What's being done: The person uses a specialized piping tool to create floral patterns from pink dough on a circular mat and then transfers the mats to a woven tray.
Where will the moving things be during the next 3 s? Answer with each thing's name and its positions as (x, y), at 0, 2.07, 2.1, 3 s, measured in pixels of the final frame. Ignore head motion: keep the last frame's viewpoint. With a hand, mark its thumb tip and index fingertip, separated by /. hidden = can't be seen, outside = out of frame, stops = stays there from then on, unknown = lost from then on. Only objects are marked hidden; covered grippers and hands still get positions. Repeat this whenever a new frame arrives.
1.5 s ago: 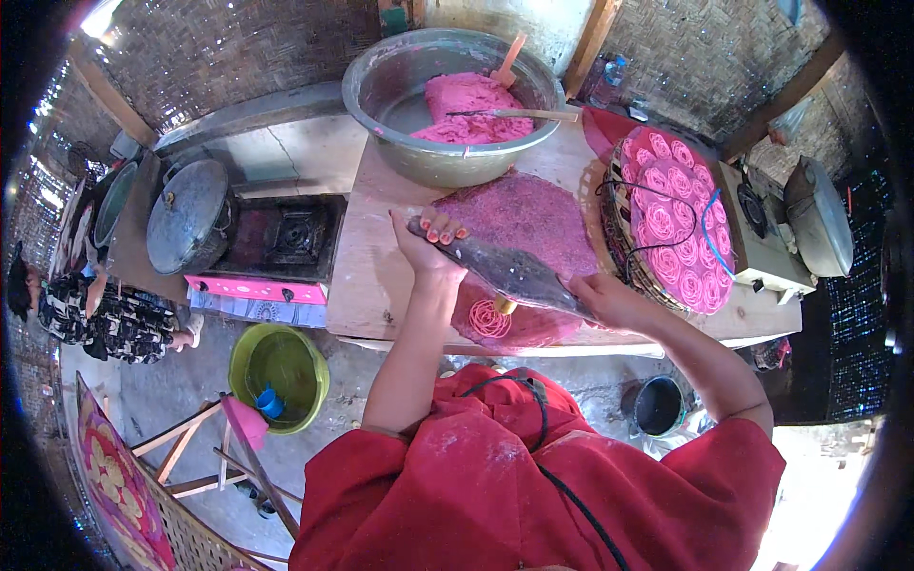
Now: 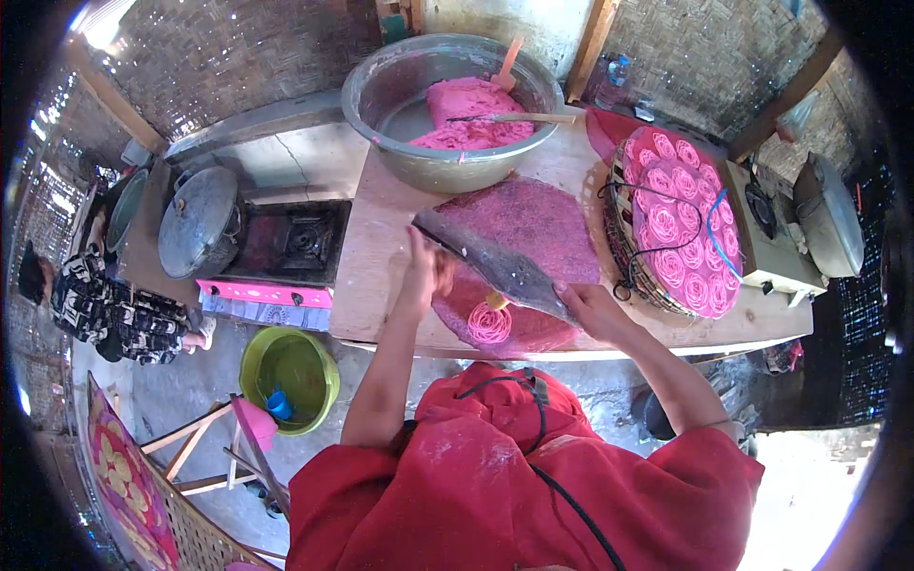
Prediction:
dark wooden piping press with brass nozzle: (496, 267) (524, 249) (523, 249) (559, 206)
left hand: (409, 229)/(457, 249) (478, 337)/(470, 297) (471, 330)/(464, 292) (510, 262)/(483, 208)
right hand: (558, 286)/(566, 309) (581, 284)/(575, 304) (581, 283)/(576, 304) (584, 252)/(579, 290)

